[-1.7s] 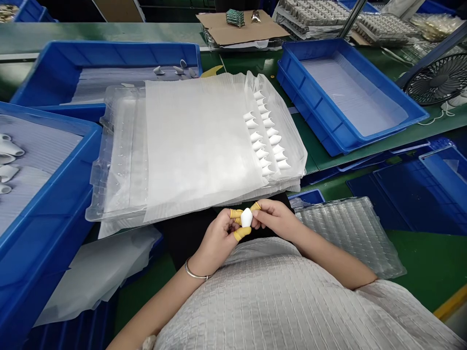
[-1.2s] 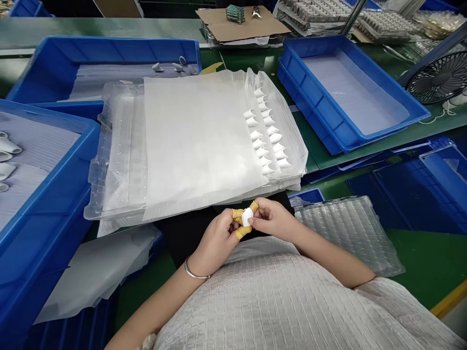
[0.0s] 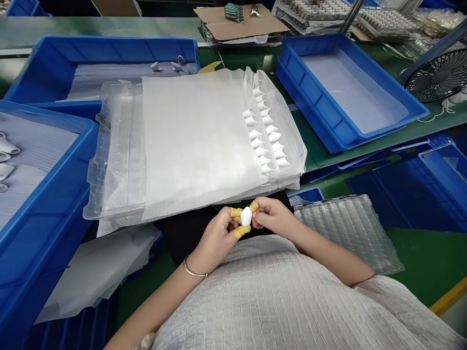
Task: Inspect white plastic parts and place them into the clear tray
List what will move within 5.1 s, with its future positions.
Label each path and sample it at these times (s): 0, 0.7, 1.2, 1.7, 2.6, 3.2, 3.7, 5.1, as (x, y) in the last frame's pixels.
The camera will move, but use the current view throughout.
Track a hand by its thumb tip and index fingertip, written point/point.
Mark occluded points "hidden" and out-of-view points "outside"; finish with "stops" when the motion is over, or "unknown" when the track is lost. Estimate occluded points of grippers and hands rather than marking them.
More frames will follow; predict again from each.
left hand: (248, 225)/(241, 222) (250, 226)/(243, 219) (250, 226)/(243, 221) (252, 228)/(246, 221) (249, 225)/(246, 217) (247, 221)/(243, 216) (239, 214)/(241, 219) (252, 224)/(249, 216)
right hand: (252, 218)/(251, 218) (253, 200)/(256, 211) (251, 211)/(254, 210) (256, 198)/(260, 209) (255, 219)/(249, 210) (249, 221)/(245, 213) (250, 222)/(246, 212) (246, 223)/(245, 210)

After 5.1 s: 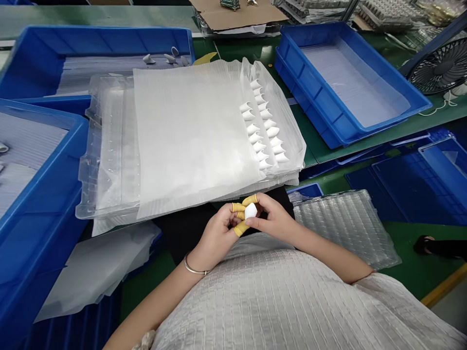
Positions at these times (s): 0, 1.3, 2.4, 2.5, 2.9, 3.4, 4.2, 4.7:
left hand: (250, 221)/(247, 214) (236, 206)/(239, 218) (243, 218)/(240, 212) (243, 218)/(240, 213) (242, 218)/(238, 213) (243, 219)/(240, 213) (245, 220)/(243, 213) (246, 223)/(239, 229)
right hand: (244, 220)/(243, 207) (249, 216)/(247, 208) (250, 221)/(247, 205) (250, 218)/(249, 210) (250, 220)/(246, 207) (249, 217)/(248, 212) (249, 221)/(247, 209) (248, 232)/(246, 221)

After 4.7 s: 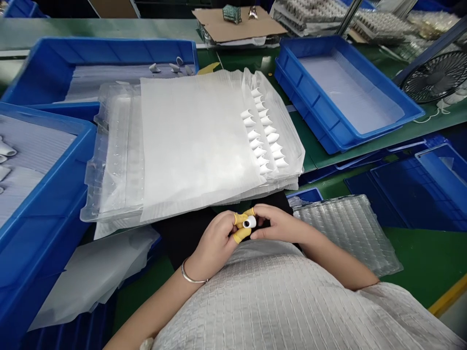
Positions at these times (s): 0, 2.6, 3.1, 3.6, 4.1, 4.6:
white plastic part: (250, 223) (243, 108) stops
white plastic part: hidden hidden hidden outside (227, 219) (236, 226)
white plastic part: hidden hidden hidden outside (216, 229) (225, 233)
left hand: (247, 227)/(240, 233) outside (2, 190)/outside outside/(9, 183) (233, 226)/(233, 211) (240, 230)/(231, 231)

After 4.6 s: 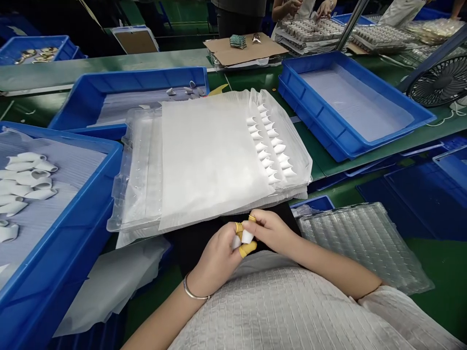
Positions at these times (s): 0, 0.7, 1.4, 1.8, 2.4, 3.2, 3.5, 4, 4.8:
white plastic part: (247, 235) (245, 227) (249, 229) (247, 226) (250, 229) (246, 226) (247, 227) (245, 225) (248, 230)
white plastic part: (236, 242) (232, 237) (234, 238) (231, 235) (234, 238) (231, 236) (232, 236) (230, 234) (232, 239)
left hand: (251, 240)/(242, 240) (247, 234)/(244, 227) (249, 234)/(243, 235) (245, 232)/(241, 231) (247, 235)/(243, 234) (246, 233)/(242, 228) (245, 233)/(242, 228) (244, 232)/(242, 226) (247, 235)/(247, 232)
right hand: (240, 224)/(256, 231) (249, 232)/(248, 221) (248, 213)/(250, 229) (250, 217)/(250, 227) (252, 208)/(252, 225) (251, 230)/(247, 221) (250, 229)/(246, 223) (250, 232)/(247, 218) (250, 236)/(243, 224)

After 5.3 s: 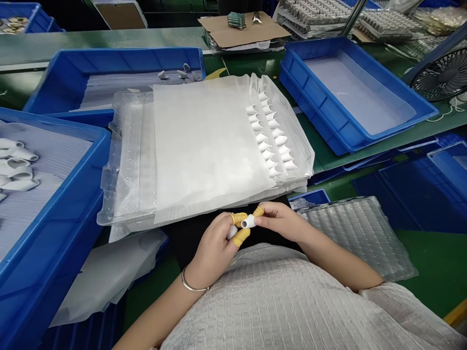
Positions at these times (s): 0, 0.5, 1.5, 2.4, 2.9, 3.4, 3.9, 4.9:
white plastic part: (249, 222) (247, 222) (249, 98) (249, 103) stops
white plastic part: (232, 231) (230, 232) (230, 224) (238, 223) (244, 218) (250, 223) (247, 219) (246, 219)
left hand: (246, 229)/(246, 224) (244, 228)/(243, 224) (233, 229)/(237, 215) unknown
right hand: (253, 220)/(257, 224) (254, 207)/(260, 219) (257, 95)/(255, 99) (240, 227)/(248, 224) (248, 218)/(253, 219) (251, 203)/(257, 217) (253, 225)/(248, 215) (250, 224)/(248, 214)

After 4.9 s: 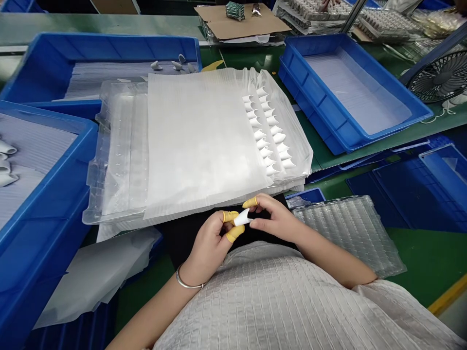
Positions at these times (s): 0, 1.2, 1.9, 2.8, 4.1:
white plastic part: (242, 218) (241, 220) (240, 221) (250, 133) hidden
left hand: (240, 225)/(238, 222) (240, 226)/(237, 221) (241, 226)/(238, 223) (235, 215)/(243, 194) (257, 200)/(252, 190)
right hand: (247, 223)/(245, 213) (246, 227)/(243, 214) (245, 227)/(243, 215) (257, 132)/(258, 137) (229, 102)/(226, 100)

